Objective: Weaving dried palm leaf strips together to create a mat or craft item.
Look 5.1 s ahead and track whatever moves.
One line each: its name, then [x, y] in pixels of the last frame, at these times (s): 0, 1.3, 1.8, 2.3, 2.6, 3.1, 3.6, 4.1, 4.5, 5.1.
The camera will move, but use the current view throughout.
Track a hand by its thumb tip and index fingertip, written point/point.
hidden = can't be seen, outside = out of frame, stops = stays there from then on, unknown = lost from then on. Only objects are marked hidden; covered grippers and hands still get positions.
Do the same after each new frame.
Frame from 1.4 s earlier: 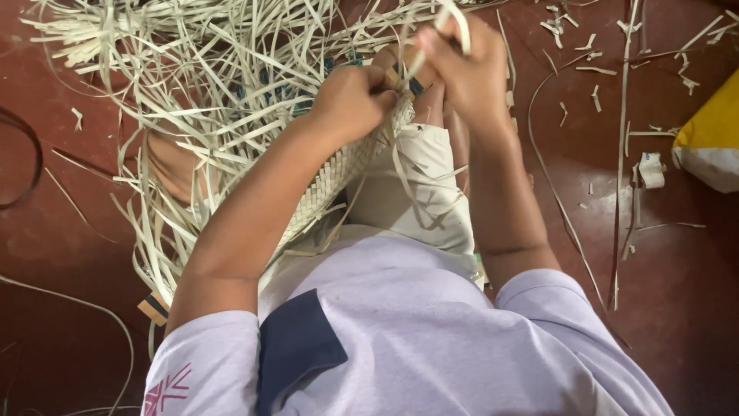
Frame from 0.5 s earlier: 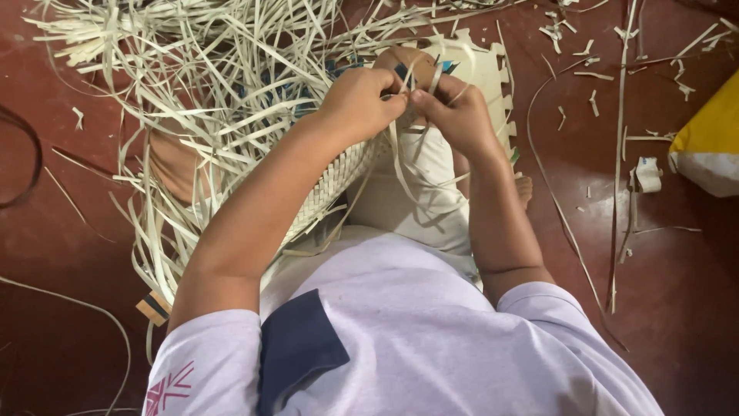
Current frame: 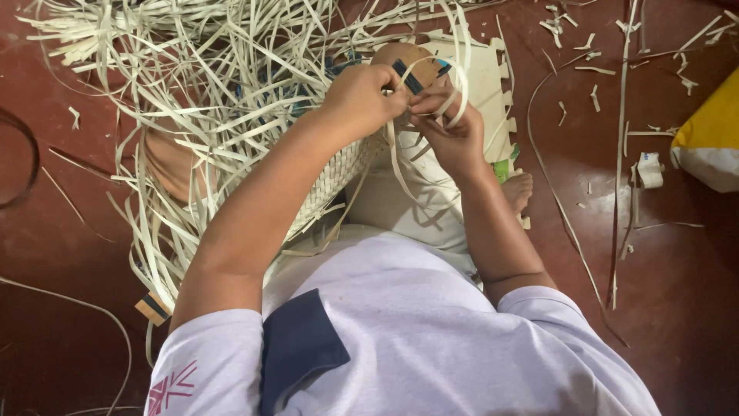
partly woven palm leaf piece on cardboard form: [324, 183] [319, 184] [317, 180] [320, 181] [321, 180] [326, 179] [331, 176] [337, 180] [335, 172] [317, 165]
left hand: [401, 96]/[399, 107] [394, 89]/[399, 100] [389, 86]/[380, 93] [389, 88]/[383, 96] [385, 82]/[385, 96] [404, 95]/[395, 94] [384, 47]/[388, 22] [433, 84]/[417, 86] [403, 86]/[395, 76] [315, 27]/[320, 100]
right hand: [411, 116]/[417, 112] [457, 13]/outside [497, 86]/[495, 87] [426, 102]/[424, 106] [427, 202]/[423, 196] [406, 96]/[413, 113] [397, 99]/[399, 105] [406, 98]/[409, 109] [407, 93]/[405, 88] [417, 77]/[412, 84]

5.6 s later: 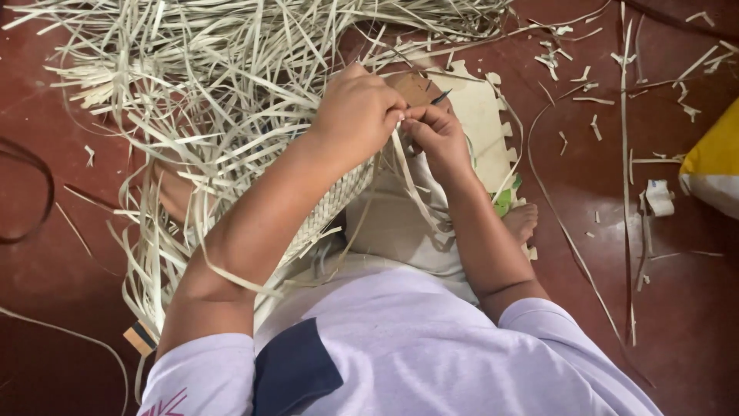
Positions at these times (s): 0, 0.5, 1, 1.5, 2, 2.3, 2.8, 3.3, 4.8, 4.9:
left hand: [404, 114]/[405, 111] [414, 117]/[411, 121] [394, 123]/[388, 120] [398, 125]/[393, 122] [393, 117]/[388, 121] [391, 118]/[390, 123] [390, 121]/[394, 126] [393, 122]/[394, 126] [388, 122]/[386, 128] [389, 121]/[385, 126]
right hand: [405, 124]/[401, 122] [397, 131]/[393, 126] [392, 133]/[392, 122] [394, 134]/[397, 122] [396, 136]/[405, 118] [395, 135]/[399, 125] [395, 130]/[398, 130] stops

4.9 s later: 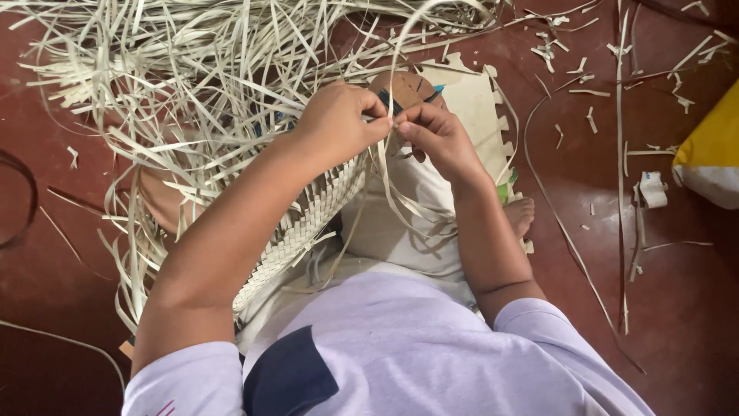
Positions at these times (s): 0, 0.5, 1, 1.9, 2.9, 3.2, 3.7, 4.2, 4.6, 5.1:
left hand: [389, 121]/[385, 125] [385, 127]/[381, 141] [390, 128]/[385, 138] [382, 122]/[373, 131] [378, 115]/[367, 122] [380, 116]/[369, 123] [376, 117]/[374, 122] [374, 115]/[375, 127] [376, 112]/[373, 128] [382, 118]/[377, 131]
right hand: [398, 125]/[395, 123] [394, 138]/[402, 116] [402, 132]/[392, 130] outside [381, 103]/[384, 110] [383, 103]/[386, 112] [388, 92]/[397, 120] [377, 145]/[376, 131] [427, 138]/[411, 141] [523, 128]/[518, 145]

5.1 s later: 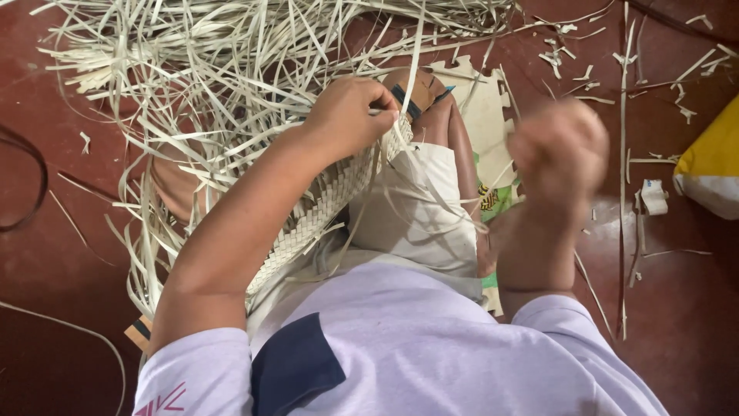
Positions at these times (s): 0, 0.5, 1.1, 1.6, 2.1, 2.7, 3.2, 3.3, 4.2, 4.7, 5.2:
left hand: [397, 112]/[391, 125] [401, 112]/[388, 119] [397, 104]/[391, 98] [319, 67]/[306, 18] [393, 101]/[394, 107] [407, 106]/[404, 91] [390, 110]/[400, 114] [401, 104]/[397, 111] [398, 109]/[396, 113] stops
right hand: [538, 126]/[531, 142] [396, 110]/[405, 124] [401, 111]/[397, 114] [405, 110]/[404, 114] [403, 109]/[402, 111] [405, 110]/[413, 119] [406, 106]/[404, 111] [406, 105]/[405, 112] [406, 94]/[408, 89] [411, 84]/[411, 90] [417, 88]/[418, 90]

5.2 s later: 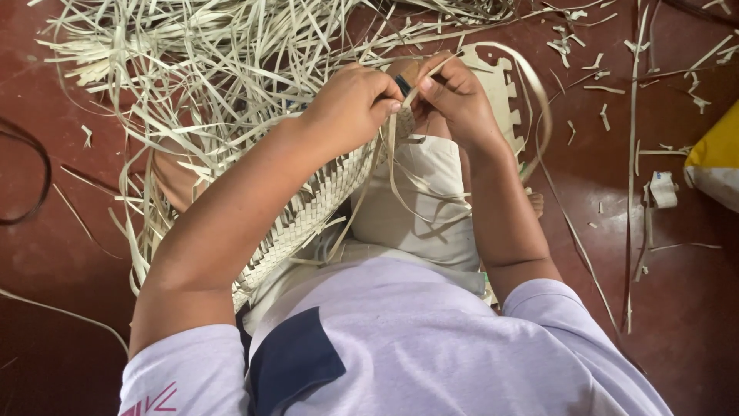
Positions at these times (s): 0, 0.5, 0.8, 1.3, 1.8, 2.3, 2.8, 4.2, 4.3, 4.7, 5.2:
right hand: [419, 81]/[420, 83] [412, 77]/[412, 83] [401, 93]/[410, 93] [408, 93]/[415, 91] [407, 84]/[410, 92] [421, 25]/[429, 46] [419, 88]/[412, 81] [423, 111]/[418, 114] [430, 113]/[420, 123] [402, 118]/[409, 108] [400, 112]/[409, 111]

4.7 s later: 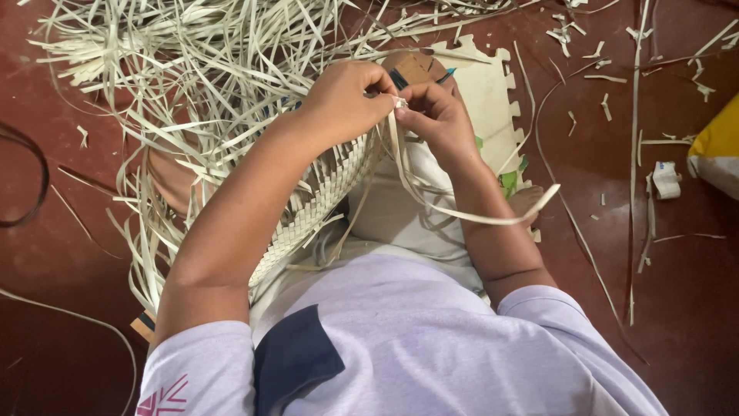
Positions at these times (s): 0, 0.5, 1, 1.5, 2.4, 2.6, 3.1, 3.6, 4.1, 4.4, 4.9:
partly woven palm leaf piece on cardboard form: [320, 187] [322, 190] [327, 194] [327, 194] [321, 201] [308, 201] [313, 192] [320, 191] stops
left hand: [388, 98]/[392, 109] [400, 88]/[395, 96] [400, 93]/[391, 91] [401, 93]/[391, 95] [409, 106]/[406, 89] [404, 100]/[415, 96] [399, 95]/[380, 114] [401, 105]/[402, 102] [400, 106]/[398, 101] [394, 105]/[392, 103] [395, 108]/[395, 104]

